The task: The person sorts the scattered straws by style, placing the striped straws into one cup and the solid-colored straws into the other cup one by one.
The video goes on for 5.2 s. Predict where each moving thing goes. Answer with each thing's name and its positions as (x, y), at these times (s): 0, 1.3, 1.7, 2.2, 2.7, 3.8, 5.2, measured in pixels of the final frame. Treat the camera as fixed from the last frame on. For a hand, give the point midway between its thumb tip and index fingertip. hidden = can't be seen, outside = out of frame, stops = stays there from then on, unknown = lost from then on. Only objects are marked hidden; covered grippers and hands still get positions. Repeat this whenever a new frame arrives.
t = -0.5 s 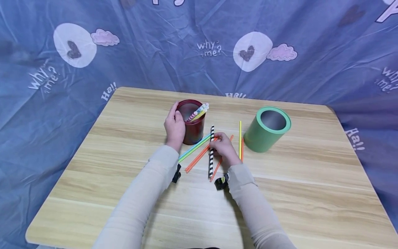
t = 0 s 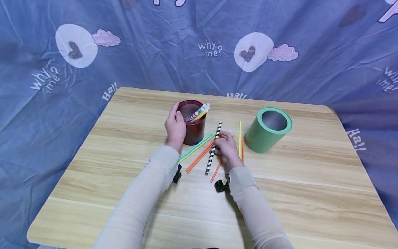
black-and-white striped straw: (213, 149) (216, 139) (218, 135) (220, 129) (225, 122) (234, 108) (210, 113)
right hand: (220, 138) (225, 130) (228, 126) (232, 120) (237, 114) (244, 105) (217, 112)

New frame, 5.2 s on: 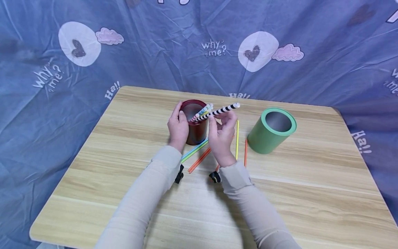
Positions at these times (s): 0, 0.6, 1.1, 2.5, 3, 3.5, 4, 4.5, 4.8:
black-and-white striped straw: (213, 113) (208, 115) (200, 115) stops
green straw: (200, 148) (200, 148) (200, 148) (200, 148) (200, 148) (200, 148) (204, 152) (208, 155) (209, 154)
light blue straw: (197, 147) (197, 147) (197, 147) (197, 147) (197, 147) (197, 147) (203, 154) (208, 155) (209, 155)
orange straw: (206, 155) (206, 155) (206, 155) (206, 155) (206, 155) (206, 155) (206, 155) (213, 156) (218, 158)
left hand: (184, 105) (185, 105) (184, 105) (168, 119) (179, 143) (191, 150) (202, 154) (210, 157) (210, 157)
right hand: (221, 112) (217, 113) (220, 114) (291, 110) (304, 113) (299, 118) stops

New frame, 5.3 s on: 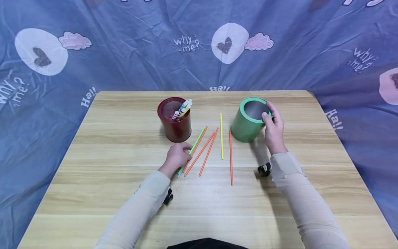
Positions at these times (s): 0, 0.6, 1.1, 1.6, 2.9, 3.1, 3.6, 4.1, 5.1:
green straw: (192, 151) (191, 150) (198, 144) (202, 136) (234, 99) (239, 95) (248, 88) (255, 97) (255, 105)
light blue straw: (190, 155) (208, 136) stops
left hand: (195, 153) (195, 151) (201, 146) (206, 138) (238, 109) (244, 104) (254, 95) (259, 100) (259, 107)

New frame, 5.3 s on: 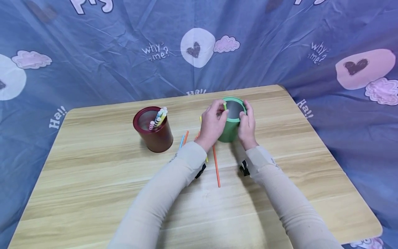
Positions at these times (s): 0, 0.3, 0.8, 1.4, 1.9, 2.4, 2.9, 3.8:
light blue straw: (182, 143) (182, 143) (182, 143) (182, 143) (182, 143) (174, 162) (176, 161) (177, 159)
orange straw: (186, 138) (186, 138) (186, 138) (186, 138) (186, 138) (186, 138) (182, 156) (183, 158)
left hand: (231, 106) (226, 108) (201, 120) (192, 138) (181, 148) (183, 151) (186, 152) (189, 150)

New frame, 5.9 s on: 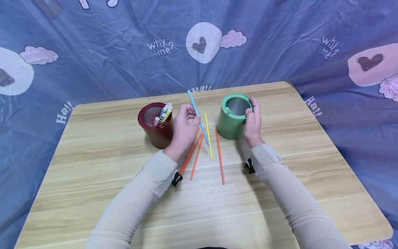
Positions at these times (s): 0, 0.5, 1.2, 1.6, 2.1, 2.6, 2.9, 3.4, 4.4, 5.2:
light blue straw: (198, 118) (198, 109) (200, 102) (205, 103) (211, 104) (224, 108) (228, 109) stops
left hand: (201, 112) (200, 104) (201, 97) (207, 99) (212, 101) (215, 104) (215, 105) (206, 111) (192, 137) (195, 143)

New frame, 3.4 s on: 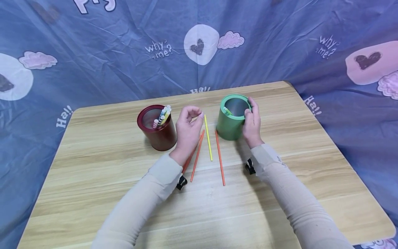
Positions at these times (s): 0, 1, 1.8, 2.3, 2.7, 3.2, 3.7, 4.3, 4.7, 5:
orange straw: (187, 156) (187, 156) (187, 156) (189, 153) (191, 152) (187, 151) (189, 150) (195, 145) (197, 138) (202, 132)
left hand: (204, 112) (192, 138) (195, 144) (196, 145) (197, 145) (195, 143) (194, 142) (200, 136) (202, 130) (205, 125)

